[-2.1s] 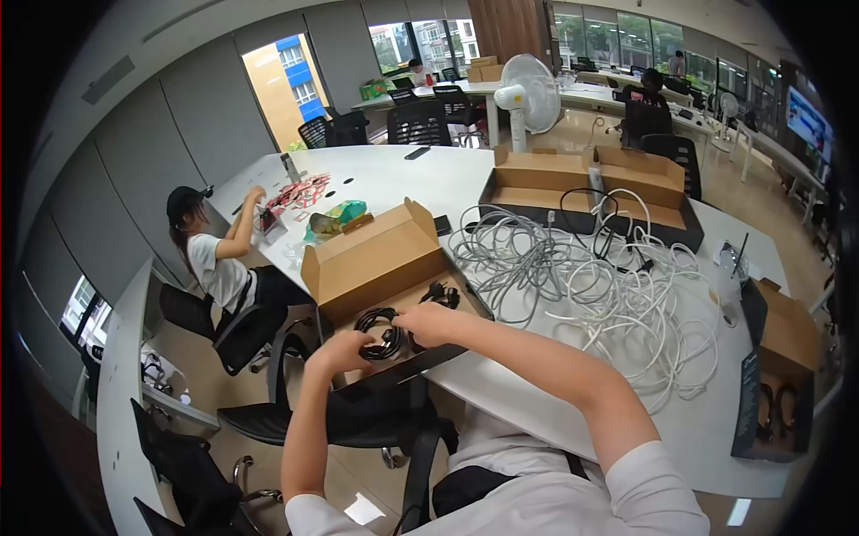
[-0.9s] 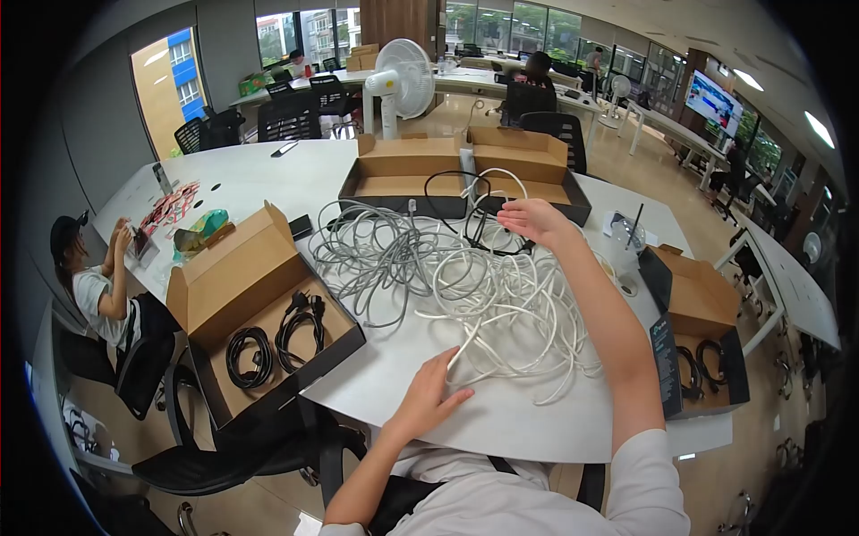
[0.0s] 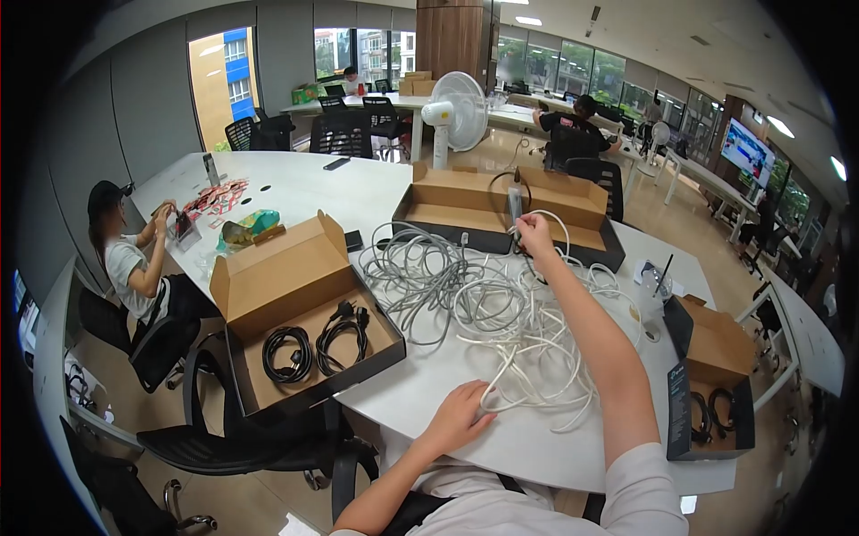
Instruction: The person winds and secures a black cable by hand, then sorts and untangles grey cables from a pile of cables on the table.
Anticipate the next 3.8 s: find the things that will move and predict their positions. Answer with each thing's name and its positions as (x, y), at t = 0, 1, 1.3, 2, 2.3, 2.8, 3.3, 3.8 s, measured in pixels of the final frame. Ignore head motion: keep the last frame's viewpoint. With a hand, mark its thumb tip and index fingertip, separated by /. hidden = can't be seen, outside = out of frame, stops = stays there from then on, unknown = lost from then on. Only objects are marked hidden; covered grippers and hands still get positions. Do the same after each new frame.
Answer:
long black cable: (511, 212) (596, 280) (604, 287) (653, 277) (632, 288) (583, 293) (529, 307) (525, 322)
left hand: (494, 416)/(493, 388) (520, 327)/(532, 328) (511, 290)/(528, 291) (555, 339)/(561, 324) (530, 342)/(538, 317) (485, 312)/(509, 316) (433, 293)/(455, 297) (455, 310)/(479, 311)
right hand: (517, 218)/(520, 219) (627, 280)/(607, 273) (629, 277)/(611, 269) (694, 282)/(689, 272) (673, 271)/(663, 265) (641, 276)/(615, 253) (640, 269)/(618, 264) (571, 317)/(575, 279)

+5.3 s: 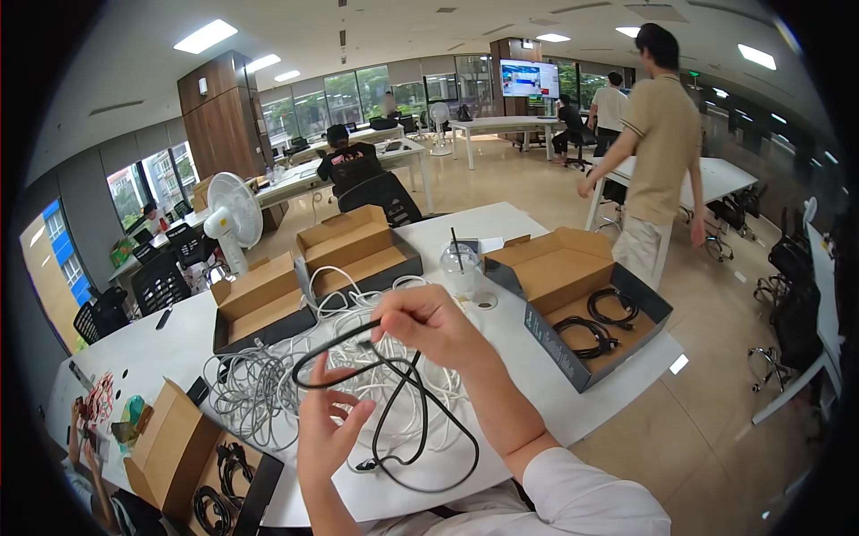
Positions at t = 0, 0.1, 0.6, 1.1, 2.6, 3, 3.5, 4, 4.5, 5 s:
long black cable: (389, 389) (394, 393) (329, 390) (316, 406) (305, 417) (311, 427) (310, 416) (310, 421) (344, 378) (399, 363)
left hand: (367, 401)/(334, 355) (370, 390)/(349, 348) (249, 386)/(288, 398) (241, 390)/(263, 400) (255, 398)/(284, 403) (251, 406)/(278, 405) (247, 409)/(275, 405) (242, 419)/(265, 411) (320, 407)/(294, 359) (382, 412)/(373, 389)
right hand: (380, 318)/(376, 334) (381, 323)/(374, 333) (357, 303)/(371, 310) (345, 316)/(348, 310) (328, 442)/(303, 434) (328, 433)/(298, 433) (329, 419)/(300, 391) (343, 415)/(299, 367) (333, 332)/(327, 324) (416, 266)/(405, 258)

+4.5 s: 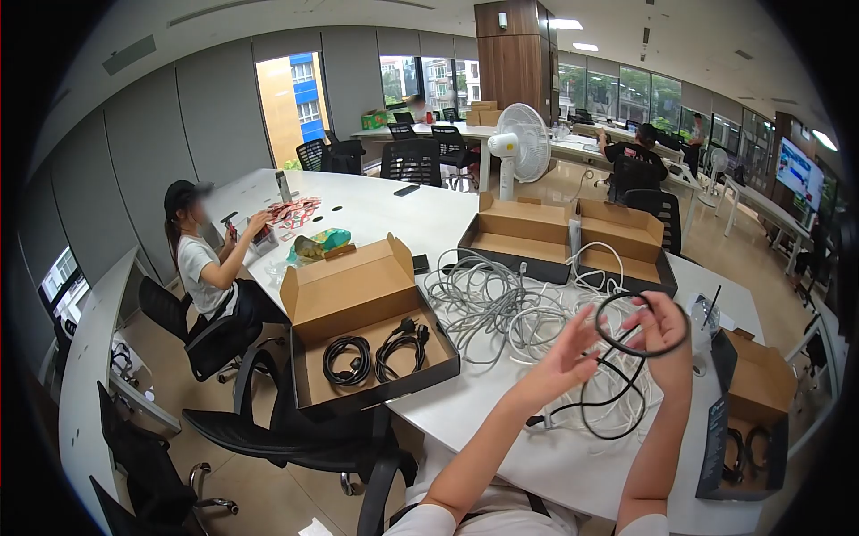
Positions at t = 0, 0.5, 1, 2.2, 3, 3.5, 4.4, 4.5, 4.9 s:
long black cable: (624, 351) (680, 369) (698, 370) (696, 362) (626, 398) (622, 390) (622, 408) (627, 407) (632, 390)
left hand: (596, 361)/(591, 307) (608, 397)/(612, 373) (632, 447)/(648, 411) (596, 364)/(604, 372) (589, 369)/(589, 345) (578, 356)/(597, 350) (593, 377)/(592, 372) (598, 382)/(595, 379) (620, 395)/(610, 380)
right hand: (643, 310)/(638, 299) (740, 306)/(736, 295) (764, 320)/(759, 312) (754, 308)/(751, 293) (590, 369)/(583, 319) (599, 375)/(601, 316) (593, 387)/(593, 358) (597, 389)/(597, 365) (629, 326)/(630, 356)

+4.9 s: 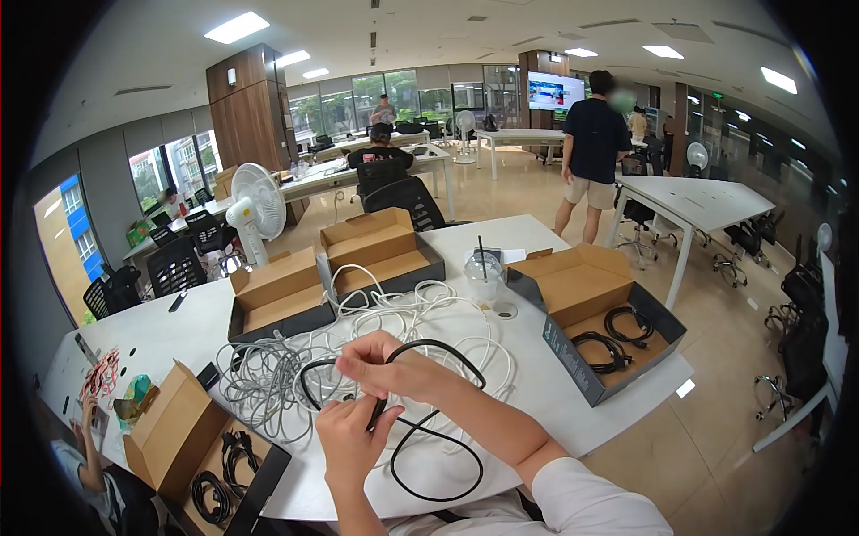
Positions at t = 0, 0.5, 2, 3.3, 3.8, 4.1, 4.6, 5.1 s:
long black cable: (400, 405) (384, 397) (397, 396) (361, 406) (376, 416) (379, 423) (371, 424) (298, 417)
left hand: (401, 410)/(380, 404) (379, 403)/(365, 387) (357, 403)/(390, 404) (316, 391)/(326, 393) (362, 411)/(373, 380) (382, 430)/(397, 390) (394, 418)/(402, 388) (265, 396)/(261, 365)
right hand: (338, 363)/(369, 382) (348, 352)/(332, 344) (351, 325)/(347, 334) (339, 379)/(337, 311) (350, 344)/(354, 373) (344, 357)/(355, 385) (340, 346)/(340, 352) (347, 422)/(330, 387)

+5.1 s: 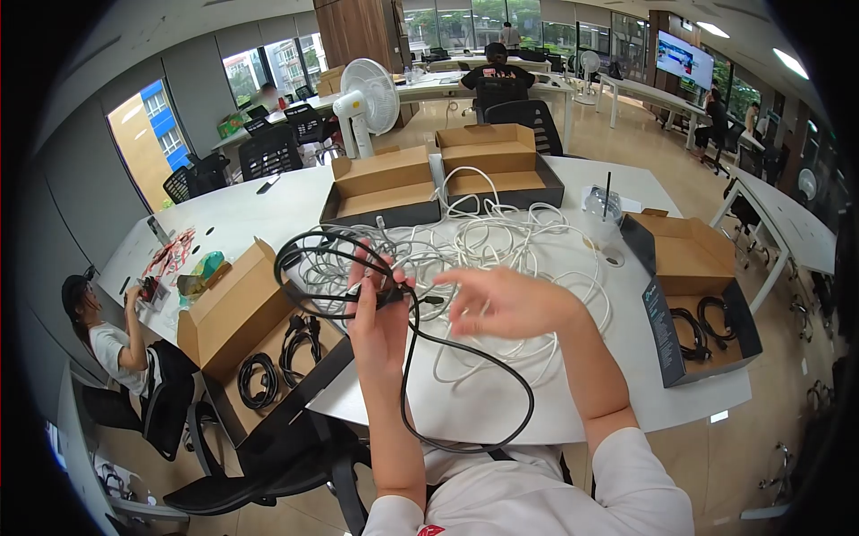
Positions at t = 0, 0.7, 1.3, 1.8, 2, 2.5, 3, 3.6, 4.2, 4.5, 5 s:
long black cable: (396, 311) (419, 287) (441, 272) (374, 278) (372, 283) (376, 304) (392, 293) (456, 295) (474, 312) (477, 311) (479, 321)
left hand: (365, 280)/(365, 246) (349, 285)/(330, 257) (384, 287)/(371, 257) (351, 291)/(335, 260) (358, 289)/(344, 260) (359, 287)/(344, 260) (371, 287)/(358, 257) (456, 326)/(462, 271) (484, 361)/(506, 300) (482, 333)/(492, 290) (470, 321)/(472, 317)
right hand: (454, 328)/(441, 284) (598, 201)/(585, 200) (639, 192)/(630, 178) (553, 184)/(526, 173) (508, 207)/(505, 174) (546, 282)/(531, 208) (520, 389)/(479, 314) (478, 290)/(465, 250) (460, 261)/(469, 206) (478, 245)/(472, 231) (462, 247)/(499, 255)

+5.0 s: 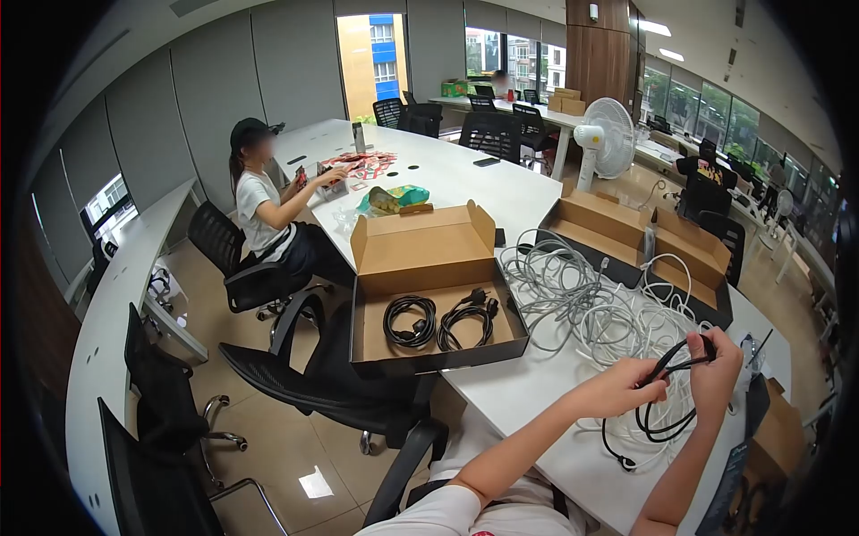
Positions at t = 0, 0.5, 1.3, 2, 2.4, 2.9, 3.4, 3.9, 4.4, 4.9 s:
long black cable: (667, 391) (658, 380) (669, 392) (653, 392) (649, 353) (642, 347) (589, 370) (586, 379) (576, 380) (573, 389)
left hand: (664, 388)/(662, 386) (653, 338)/(648, 364) (659, 351)/(659, 386) (656, 361)/(657, 381) (599, 320)/(606, 352) (587, 312)/(599, 342) (602, 307)/(596, 344) (610, 312)/(622, 318) (544, 295)/(556, 309) (563, 302)/(572, 316)
right hand: (692, 330)/(705, 350) (694, 352)/(693, 328) (709, 347)/(699, 346) (699, 353)/(681, 344) (701, 358)/(658, 348) (703, 338)/(676, 361) (567, 424)/(581, 408) (553, 425)/(573, 418) (629, 396)/(644, 366) (631, 374)/(616, 371)

